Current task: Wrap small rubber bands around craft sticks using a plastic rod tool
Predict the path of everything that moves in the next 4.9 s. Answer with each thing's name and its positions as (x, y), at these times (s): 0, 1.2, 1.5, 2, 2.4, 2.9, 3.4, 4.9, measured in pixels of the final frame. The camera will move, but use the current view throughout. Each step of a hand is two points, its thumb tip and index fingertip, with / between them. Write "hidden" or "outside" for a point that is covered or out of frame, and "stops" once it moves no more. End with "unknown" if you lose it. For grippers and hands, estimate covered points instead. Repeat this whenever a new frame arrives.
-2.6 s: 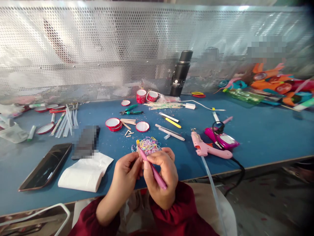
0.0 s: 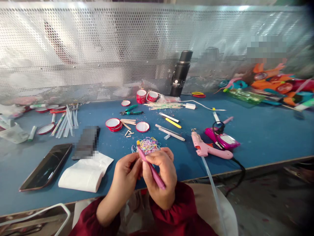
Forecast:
pink plastic rod tool: (151, 168) (152, 169) (154, 168) (154, 169) (154, 169) (152, 169) (153, 168) (159, 163)
right hand: (147, 161)/(145, 161) (148, 160)/(147, 162) (150, 160)/(149, 161) (150, 160)/(149, 162) (150, 160)/(148, 162) (148, 161)/(146, 162) (149, 160)/(148, 162) (155, 156)/(155, 154)

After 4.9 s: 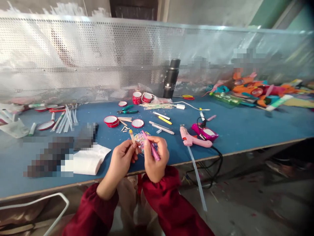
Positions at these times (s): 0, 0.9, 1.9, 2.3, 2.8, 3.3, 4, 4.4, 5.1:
pink plastic rod tool: (151, 146) (154, 150) (153, 156) (152, 154) (150, 156) (148, 155) stops
wooden craft stick with yellow bands: (132, 137) (137, 138) stops
left hand: (139, 142)/(139, 150) (142, 145)/(140, 155) stops
right hand: (148, 141)/(148, 140) (150, 144)/(149, 145) (149, 149)/(148, 151) (150, 148)/(149, 150) (147, 149)/(147, 152) (146, 149)/(145, 152) stops

